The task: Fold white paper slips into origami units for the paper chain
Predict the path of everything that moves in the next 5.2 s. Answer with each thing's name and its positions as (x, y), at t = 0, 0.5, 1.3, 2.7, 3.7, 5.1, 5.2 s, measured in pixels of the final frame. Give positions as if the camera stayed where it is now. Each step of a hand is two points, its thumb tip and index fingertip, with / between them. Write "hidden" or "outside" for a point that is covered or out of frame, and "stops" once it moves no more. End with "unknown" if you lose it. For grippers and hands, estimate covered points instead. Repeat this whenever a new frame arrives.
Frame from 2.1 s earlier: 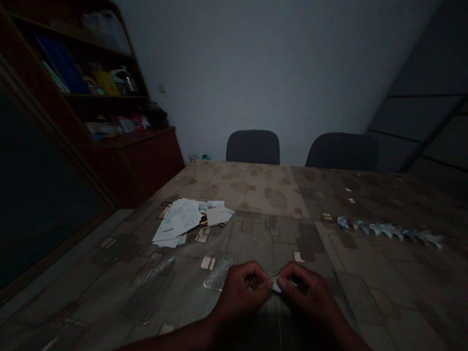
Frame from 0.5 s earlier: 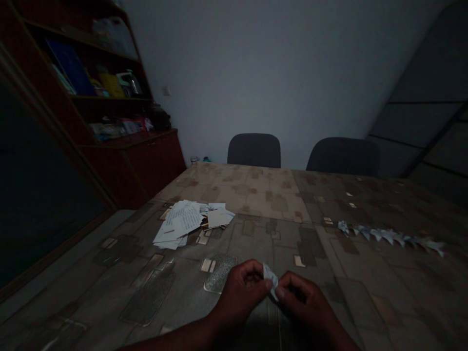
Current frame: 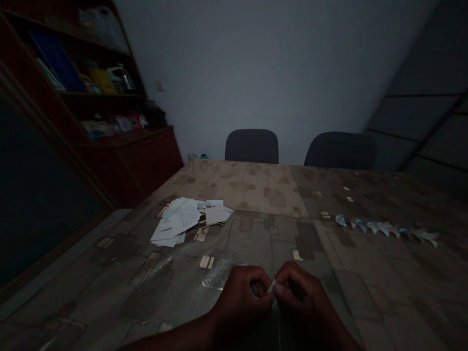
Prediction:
left hand: (271, 297)/(270, 302) (275, 295)/(268, 298) (272, 282)/(265, 278) (273, 286)/(271, 280) (271, 285)/(268, 288) (272, 283)/(268, 268) (271, 282)/(269, 265)
right hand: (277, 285)/(280, 295) (276, 287)/(279, 293) (276, 284)/(276, 270) (284, 284)/(277, 285) (277, 282)/(279, 285) (276, 280)/(277, 272) (277, 280)/(278, 271)

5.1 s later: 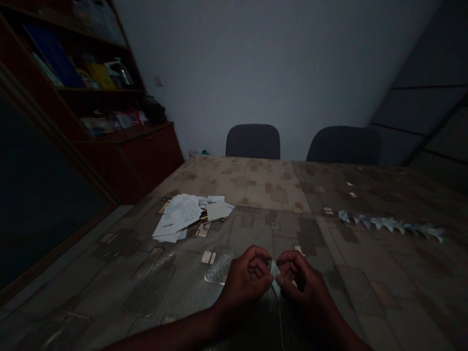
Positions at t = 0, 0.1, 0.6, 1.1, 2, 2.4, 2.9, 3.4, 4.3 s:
small folded white paper slip: (275, 276) (276, 277) (276, 277) (274, 271) (274, 267) (272, 266) (275, 274) (275, 266) (275, 266)
left hand: (274, 279)/(270, 263) (273, 277)/(271, 260) (276, 280)/(272, 255) (276, 270)/(267, 250) (275, 273)/(273, 271) (273, 264)/(271, 271) (274, 266)/(270, 274) (277, 268)/(272, 277) (275, 271)/(271, 279)
right hand: (278, 275)/(279, 267) (279, 275)/(280, 267) (278, 274)/(282, 262) (284, 265)/(284, 263) (281, 273)/(282, 280) (283, 275)/(278, 276) (281, 280)/(274, 277) (278, 273)/(281, 280) (279, 270)/(283, 274)

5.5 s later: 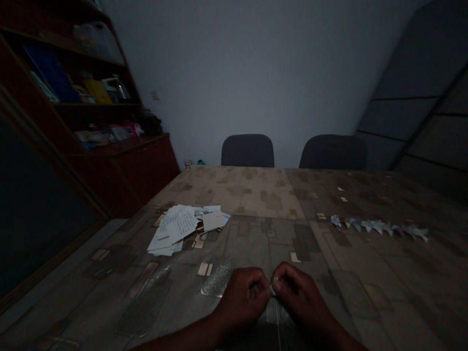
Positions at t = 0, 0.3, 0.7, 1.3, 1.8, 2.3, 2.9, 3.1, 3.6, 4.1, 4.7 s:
small folded white paper slip: (272, 290) (275, 288) (273, 277) (273, 280) (273, 291) (272, 293) (270, 294) stops
left hand: (269, 292)/(265, 302) (266, 294)/(265, 300) (267, 284)/(266, 293) (264, 275)/(264, 283) (272, 287)/(272, 284) (271, 285)/(270, 285) (265, 288)/(268, 288) (265, 288)/(267, 289) (270, 286)/(265, 287) (271, 286)/(269, 284) (270, 286)/(265, 284)
right hand: (273, 281)/(277, 289) (275, 276)/(278, 289) (274, 281)/(282, 293) (276, 283)/(278, 297) (274, 294)/(274, 304) (274, 295)/(274, 305) (273, 298)/(277, 309) (270, 299)/(276, 310) (272, 295)/(278, 307) (272, 296)/(273, 307) (271, 294)/(275, 305)

